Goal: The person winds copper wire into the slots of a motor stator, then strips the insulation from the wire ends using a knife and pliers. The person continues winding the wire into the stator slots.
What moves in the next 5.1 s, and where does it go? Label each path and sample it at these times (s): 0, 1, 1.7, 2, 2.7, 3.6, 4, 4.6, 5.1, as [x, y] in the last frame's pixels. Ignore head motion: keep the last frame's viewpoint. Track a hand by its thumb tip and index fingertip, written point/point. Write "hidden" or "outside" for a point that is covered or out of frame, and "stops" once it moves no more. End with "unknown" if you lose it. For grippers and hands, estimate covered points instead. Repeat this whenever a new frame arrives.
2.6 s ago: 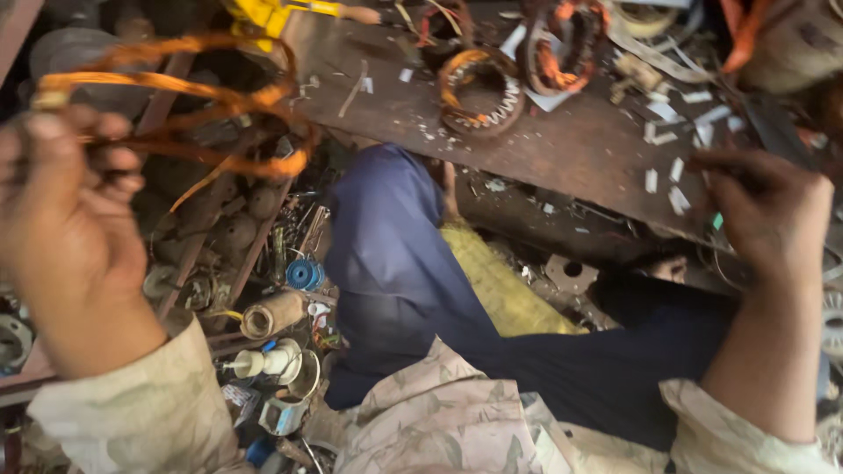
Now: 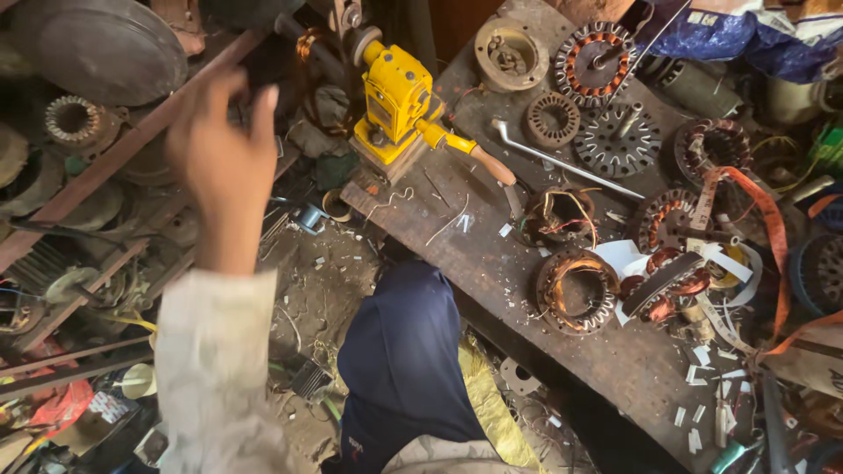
stator with bright copper windings: [664, 284] [664, 284] [782, 303] [765, 300] outside [751, 334] [713, 366] [728, 373] [761, 376]
curled white insulation paper strip: hidden hidden hidden hidden [785, 435] [746, 310] hidden hidden hidden
left hand: [268, 102]/[244, 82] [563, 290]/[557, 253] [632, 397]/[648, 371] [608, 417]/[623, 397] outside/[826, 395] [757, 309]/[728, 275] [696, 335]/[681, 313] [705, 348]/[697, 323] [755, 350]/[730, 325]

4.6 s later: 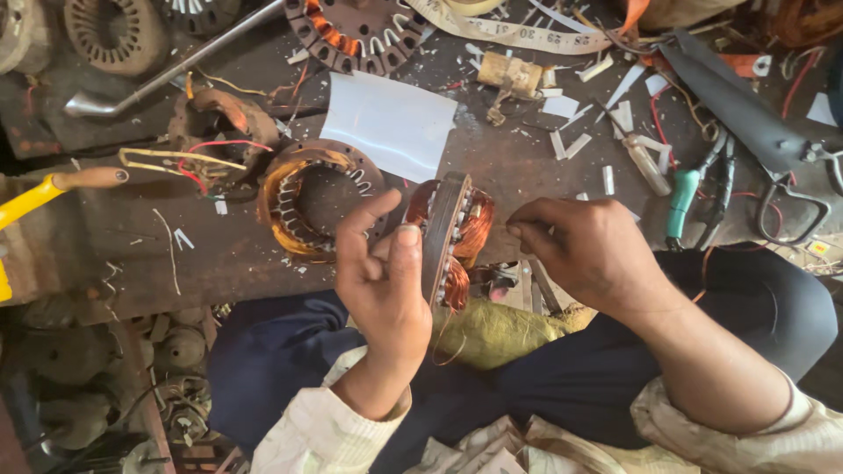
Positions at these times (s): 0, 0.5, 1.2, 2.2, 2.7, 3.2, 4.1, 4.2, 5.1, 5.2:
stator with bright copper windings: [448, 240] [453, 238] [443, 223] [455, 234] [432, 231] [434, 224] [452, 242] [451, 241] [512, 227] [515, 232]
curled white insulation paper strip: hidden hidden hidden [415, 226] hidden hidden hidden hidden [479, 211] [484, 234]
left hand: [407, 235]/[389, 201] [425, 214]/[411, 172] [389, 182]/[366, 150] [467, 228]/[451, 182] [391, 195]/[409, 164] [404, 196]/[417, 168] [453, 231]/[452, 182] [449, 225]/[443, 170] [479, 273]/[481, 239] [484, 278]/[488, 246]
right hand: [519, 233]/[516, 222] [507, 253]/[524, 250] [458, 295]/[452, 238] [488, 230]/[504, 225] [458, 253]/[446, 233] [457, 232]/[477, 191] [488, 218]/[487, 194] [486, 218]/[486, 188] [537, 187]/[543, 160] [533, 182]/[542, 162]

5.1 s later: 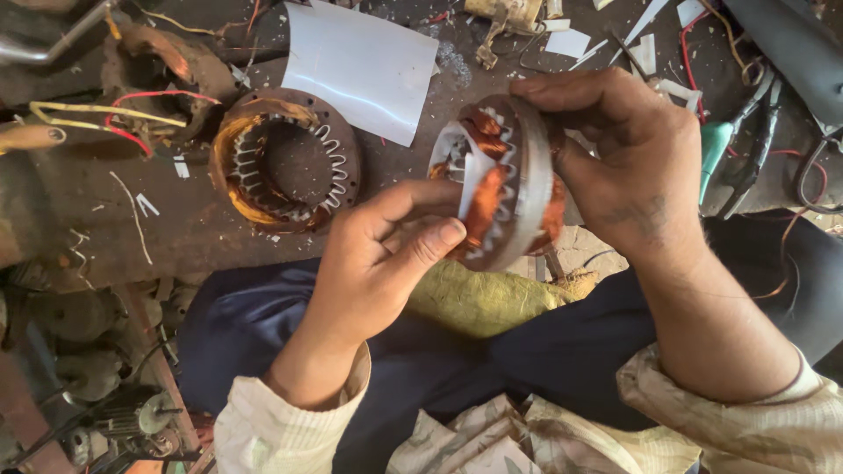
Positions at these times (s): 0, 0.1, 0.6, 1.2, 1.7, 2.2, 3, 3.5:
stator with bright copper windings: [501, 183] [505, 190] [503, 190] [510, 184] [483, 186] [437, 194] [436, 152] [458, 173]
curled white insulation paper strip: [464, 165] [469, 192] [383, 242] [299, 82] [418, 0] hidden hidden hidden
left hand: [462, 237]/[467, 198] [468, 242]/[475, 206] [315, 216]/[323, 199] [327, 113]/[299, 73] [360, 34]/outside [350, 152]/[326, 101] [408, 206]/[339, 98] [437, 251]/[414, 120]
right hand: [533, 135]/[541, 101] [529, 128]/[539, 102] [526, 128]/[540, 116] [533, 111]/[549, 100] [538, 133]/[521, 105] [490, 137]/[454, 105] [515, 132]/[524, 97] [772, 221]/[705, 213]

